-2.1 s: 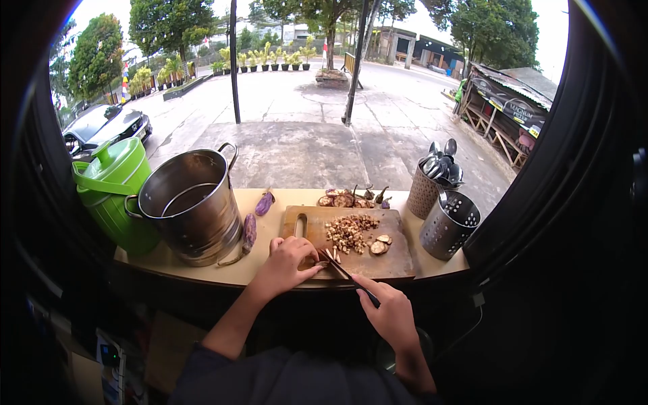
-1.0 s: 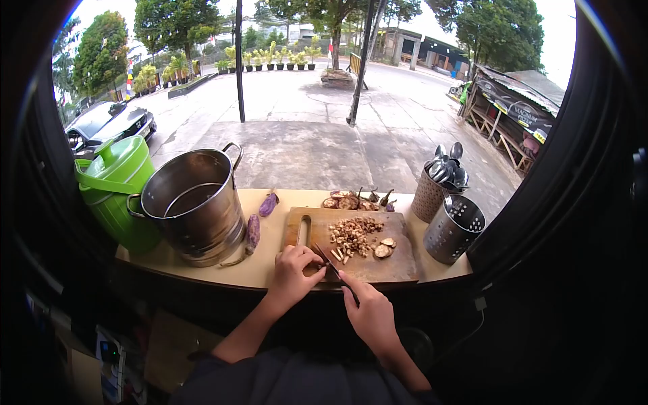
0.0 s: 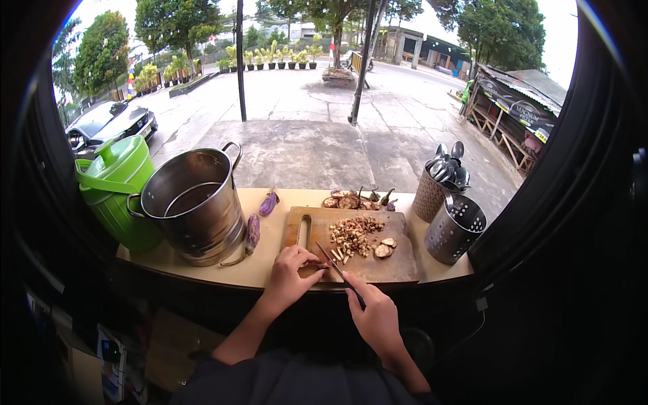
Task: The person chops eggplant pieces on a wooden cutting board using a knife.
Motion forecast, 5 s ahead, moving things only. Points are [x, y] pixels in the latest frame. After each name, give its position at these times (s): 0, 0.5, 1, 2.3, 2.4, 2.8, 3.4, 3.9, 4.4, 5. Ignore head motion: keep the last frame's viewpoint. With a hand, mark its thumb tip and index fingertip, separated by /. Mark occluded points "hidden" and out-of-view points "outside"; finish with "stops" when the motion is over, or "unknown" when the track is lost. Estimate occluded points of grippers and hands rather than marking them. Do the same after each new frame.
black-handled kitchen knife: [340, 273] [334, 270] [332, 275] [334, 269] [340, 271] [339, 269] [364, 280] [389, 284] stops
eggplant piece cut into strips: [321, 265] [318, 264] [313, 264] [315, 264] [319, 261] [323, 260] [329, 259] [340, 257] [350, 258] [346, 258]
left hand: [319, 270]/[315, 263] [318, 270]/[314, 262] [316, 269]/[312, 262] [315, 268]/[311, 262] [315, 264]/[313, 259] [321, 268]/[337, 257] [320, 247]/[325, 239] [339, 256]/[337, 252] [352, 264]/[349, 257] [343, 265]/[345, 257]
right hand: [348, 292]/[347, 274] [341, 286]/[339, 268] [339, 292]/[337, 275] [340, 287]/[341, 268] [345, 287]/[352, 268] [348, 283]/[358, 277] [369, 290]/[381, 285] [394, 301]/[405, 296] stops

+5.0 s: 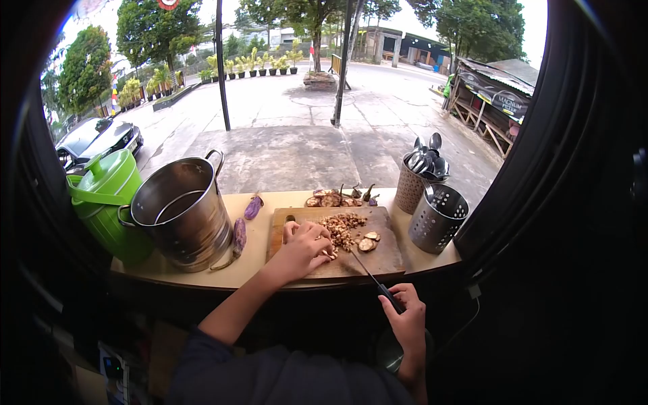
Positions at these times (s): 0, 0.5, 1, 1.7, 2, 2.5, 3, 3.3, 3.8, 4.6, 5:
black-handled kitchen knife: [375, 280] [373, 285] [371, 284] [362, 286] [360, 289] [352, 276] [354, 283] [348, 275] [353, 284] stops
left hand: [328, 260]/[329, 253] [328, 260]/[328, 254] [333, 264]/[333, 257] [331, 267]/[326, 263] [331, 269]/[325, 266] stops
right hand: [382, 296]/[392, 291] [380, 299]/[390, 292] [378, 300]/[388, 293] [370, 304]/[374, 288] [368, 307]/[370, 290] [359, 291]/[359, 276] [363, 301]/[364, 286] [356, 289]/[358, 275] [362, 300]/[363, 284] [361, 297]/[362, 282] [358, 296]/[359, 282]

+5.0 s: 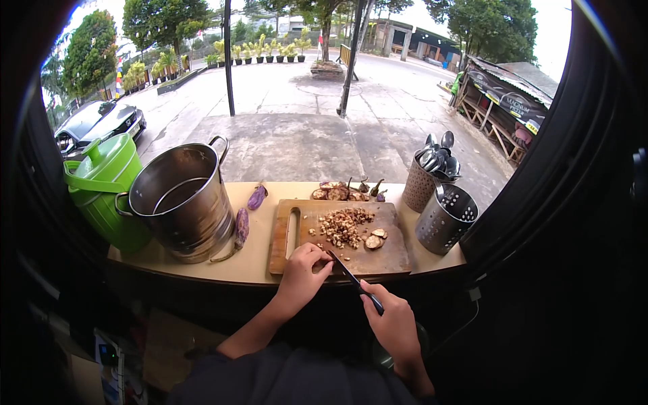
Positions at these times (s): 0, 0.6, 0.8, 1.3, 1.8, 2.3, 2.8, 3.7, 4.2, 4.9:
black-handled kitchen knife: [356, 281] [354, 284] [350, 278] [349, 281] [355, 269] [383, 274] [350, 251] [398, 248] [434, 295] [424, 295]
round eggplant slice: [374, 241] [374, 241] [374, 241] [374, 241] [374, 241] [374, 241] [374, 241] [374, 241] [371, 241] [373, 224]
left hand: [330, 264]/[326, 261] [327, 265]/[325, 260] [327, 266]/[324, 261] [325, 265]/[322, 260] [332, 258]/[340, 247] [320, 238]/[322, 236] [300, 224]/[309, 220] [309, 237]/[314, 217] [376, 249]/[374, 235] [371, 224]/[370, 220]
right hand: [364, 296]/[365, 282] [361, 300]/[362, 285] [358, 294]/[360, 280] [357, 298]/[359, 282] [364, 279]/[370, 271] [388, 287]/[396, 276] [359, 267]/[363, 255] [403, 270]/[406, 259] [436, 313]/[437, 304] [427, 315]/[428, 306]

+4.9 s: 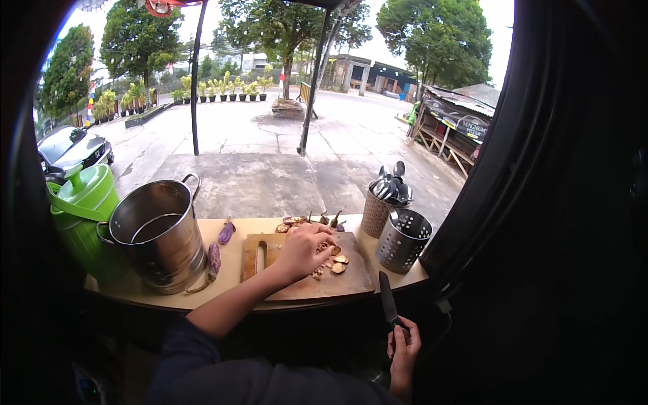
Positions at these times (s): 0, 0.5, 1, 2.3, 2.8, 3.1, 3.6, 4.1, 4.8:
black-handled kitchen knife: [391, 309] [333, 291] [323, 285] [312, 295] [296, 295] [292, 293] [289, 286] [290, 289] [288, 292]
round eggplant slice: [334, 250] [286, 281] [279, 264] [280, 276] stops
left hand: [332, 249]/[330, 246] [283, 275]/[282, 271] [274, 263]/[275, 257] [281, 293]/[281, 277] [287, 307]/[280, 276] stops
right hand: [396, 327]/[397, 319] [345, 309]/[347, 299] [332, 302]/[336, 290] [316, 316]/[324, 302] [301, 318]/[300, 295] [299, 315]/[298, 297] [292, 306]/[291, 288] stops

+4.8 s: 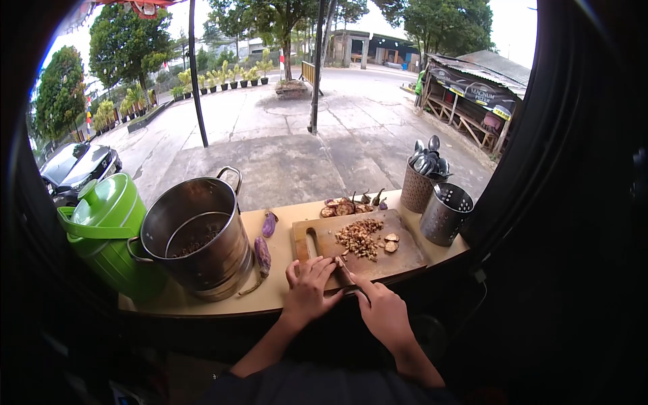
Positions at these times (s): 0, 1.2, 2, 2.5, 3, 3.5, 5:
left hand: [343, 291]/[334, 264] [340, 285]/[331, 264] [340, 284]/[333, 265] [339, 284]/[332, 265] [339, 284]/[330, 266] [338, 283]/[329, 264] [334, 274]/[329, 268]
right hand: [359, 295]/[354, 277] [355, 295]/[350, 276] [360, 288]/[356, 269] [352, 284]/[350, 266] [352, 291]/[348, 274] [355, 294]/[353, 276] [349, 293]/[345, 274]

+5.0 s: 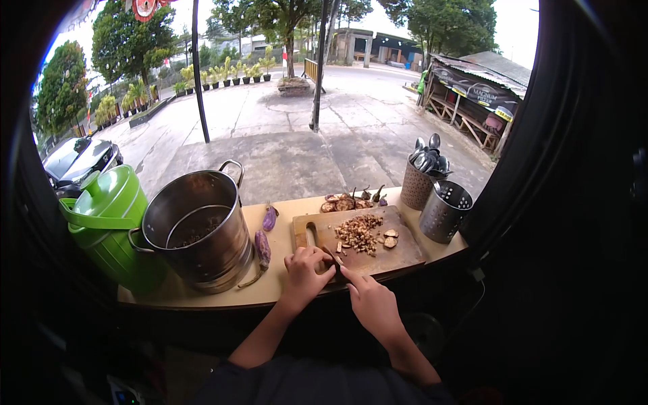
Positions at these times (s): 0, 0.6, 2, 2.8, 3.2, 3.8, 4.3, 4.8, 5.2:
black-handled kitchen knife: [339, 267] [343, 270] [337, 264] [337, 262] [334, 261] [348, 265] [356, 265] [362, 276] [365, 267]
left hand: [333, 268]/[328, 262] [332, 270]/[326, 262] [329, 269]/[324, 263] [329, 268]/[322, 264] [329, 268]/[324, 266] [330, 268]/[328, 262] [334, 250]/[347, 241] [329, 239]/[330, 235] [337, 262]/[333, 256]
right hand: [348, 287]/[344, 268] [350, 287]/[346, 267] [345, 282]/[342, 264] [343, 279]/[341, 262] [340, 278]/[338, 260] [350, 277]/[357, 258] [359, 277]/[370, 261] [363, 285]/[368, 271] [370, 279]/[374, 266]

